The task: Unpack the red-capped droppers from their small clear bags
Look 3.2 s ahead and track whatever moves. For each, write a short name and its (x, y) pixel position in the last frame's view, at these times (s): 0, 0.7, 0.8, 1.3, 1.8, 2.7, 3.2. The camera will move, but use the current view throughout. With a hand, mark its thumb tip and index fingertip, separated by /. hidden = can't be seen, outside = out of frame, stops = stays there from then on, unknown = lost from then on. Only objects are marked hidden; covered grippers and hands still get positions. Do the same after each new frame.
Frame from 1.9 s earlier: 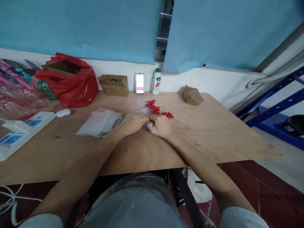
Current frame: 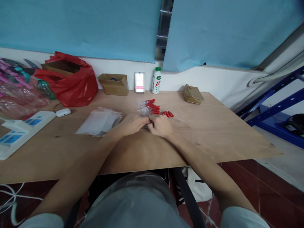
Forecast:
red-capped dropper: (148, 121) (148, 117) (148, 118) (150, 114) (152, 117) stops
left hand: (147, 123)/(148, 125) (146, 118)/(145, 120) (146, 118)/(145, 120) (148, 115)/(148, 120) (143, 115)/(144, 116) (149, 123)/(149, 124) (149, 124)/(149, 124)
right hand: (151, 123)/(150, 124) (150, 119)/(150, 121) (149, 118)/(150, 121) (154, 113)/(155, 120) (187, 98)/(185, 98) (172, 111)/(172, 113) (168, 109)/(167, 108)

